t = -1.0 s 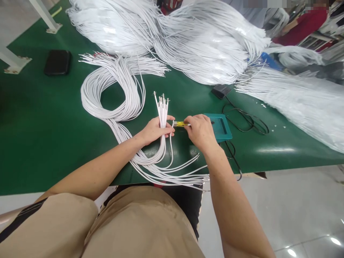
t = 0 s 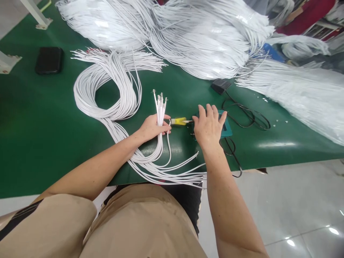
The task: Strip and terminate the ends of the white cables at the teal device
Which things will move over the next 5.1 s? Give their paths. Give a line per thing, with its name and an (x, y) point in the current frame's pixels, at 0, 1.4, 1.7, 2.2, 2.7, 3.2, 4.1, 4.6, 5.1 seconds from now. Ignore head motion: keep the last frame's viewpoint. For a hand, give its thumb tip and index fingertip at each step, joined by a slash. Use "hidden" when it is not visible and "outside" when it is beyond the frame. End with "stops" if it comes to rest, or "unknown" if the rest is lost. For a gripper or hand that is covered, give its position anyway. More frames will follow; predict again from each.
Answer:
left hand: (171, 129)/(170, 119) (175, 125)/(166, 123) (173, 126)/(166, 124) (175, 130)/(166, 125) (175, 129)/(175, 117) (174, 130)/(178, 120) (172, 124)/(171, 118) stops
right hand: (197, 116)/(202, 106) (177, 123)/(176, 126) (174, 116)/(173, 122) (176, 109)/(172, 120) (178, 116)/(175, 122) (177, 121)/(175, 124) (189, 120)/(185, 122) (179, 114)/(174, 119) (175, 119)/(173, 122)

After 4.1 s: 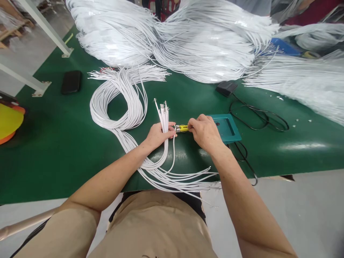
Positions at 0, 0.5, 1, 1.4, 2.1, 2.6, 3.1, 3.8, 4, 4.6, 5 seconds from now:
left hand: (176, 132)/(175, 125) (176, 132)/(176, 124) (175, 133)/(176, 125) (175, 133)/(175, 125) (174, 133)/(174, 125) (174, 134)/(174, 126) (174, 132)/(173, 126) (175, 133)/(167, 130) stops
right hand: (193, 127)/(189, 129) (183, 121)/(178, 126) (179, 126)/(177, 129) (178, 127)/(177, 126) (192, 126)/(188, 129) (201, 122)/(203, 112) (167, 164)/(170, 168) (169, 124)/(172, 127) (184, 105)/(181, 112) (171, 124)/(171, 127) (171, 118)/(172, 125)

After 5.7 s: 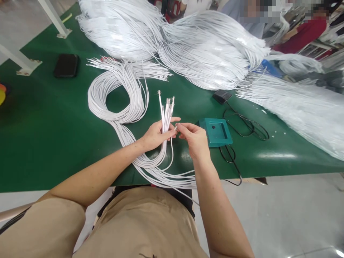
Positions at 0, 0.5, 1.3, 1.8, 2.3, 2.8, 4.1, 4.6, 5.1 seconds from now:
left hand: (176, 132)/(179, 120) (177, 132)/(176, 123) (176, 133)/(175, 125) (175, 132)/(173, 127) (177, 136)/(177, 130) (175, 131)/(168, 129) (177, 133)/(179, 124) (176, 132)/(175, 123) (175, 134)/(175, 125)
right hand: (179, 125)/(177, 125) (186, 126)/(183, 124) (196, 124)/(195, 120) (168, 146)/(166, 148) (182, 128)/(180, 133) (174, 125)/(174, 127) (181, 127)/(177, 131) (189, 129)/(186, 128) (190, 127)/(187, 125)

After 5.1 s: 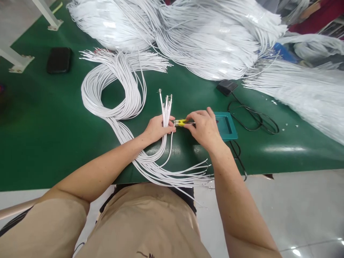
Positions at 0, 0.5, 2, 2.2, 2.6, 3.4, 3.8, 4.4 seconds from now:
bundle of white cables: (166, 120) (160, 119) (159, 119) (160, 120) stops
left hand: (175, 130)/(174, 120) (172, 127)/(172, 116) (174, 126)/(164, 125) (175, 128)/(164, 125) (175, 128)/(165, 125) (174, 128)/(176, 118) (176, 129)/(175, 118) (174, 128)/(173, 119)
right hand: (191, 122)/(188, 120) (188, 123)/(186, 117) (174, 116)/(174, 119) (177, 109)/(172, 112) (178, 114)/(175, 118) (181, 124)/(179, 127) (192, 124)/(188, 125) (180, 118)/(178, 120)

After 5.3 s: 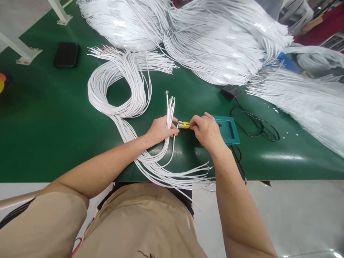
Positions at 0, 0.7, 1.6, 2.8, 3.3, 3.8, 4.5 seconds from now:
left hand: (177, 131)/(177, 122) (177, 130)/(177, 123) (182, 137)/(182, 132) (181, 130)/(171, 126) (180, 130)/(174, 125) (179, 130)/(184, 122) (178, 129)/(181, 120)
right hand: (195, 125)/(191, 127) (190, 128)/(187, 127) (187, 121)/(186, 122) (184, 116)/(181, 124) (185, 120)/(182, 125) (182, 125)/(181, 125) (182, 124)/(180, 129)

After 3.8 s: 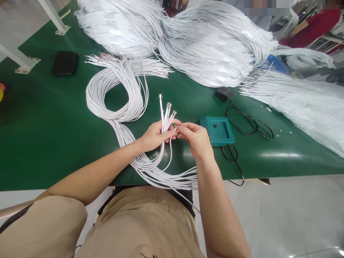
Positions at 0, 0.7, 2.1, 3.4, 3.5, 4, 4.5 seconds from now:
left hand: (175, 132)/(180, 123) (174, 131)/(177, 122) (175, 131)/(173, 122) (177, 133)/(174, 124) (176, 132)/(173, 123) (173, 125)/(171, 127) (176, 133)/(178, 128)
right hand: (177, 127)/(176, 127) (178, 126)/(176, 131) (190, 128)/(187, 127) (199, 121)/(201, 114) (202, 121)/(204, 112) (166, 157)/(163, 161) (179, 141)/(177, 150)

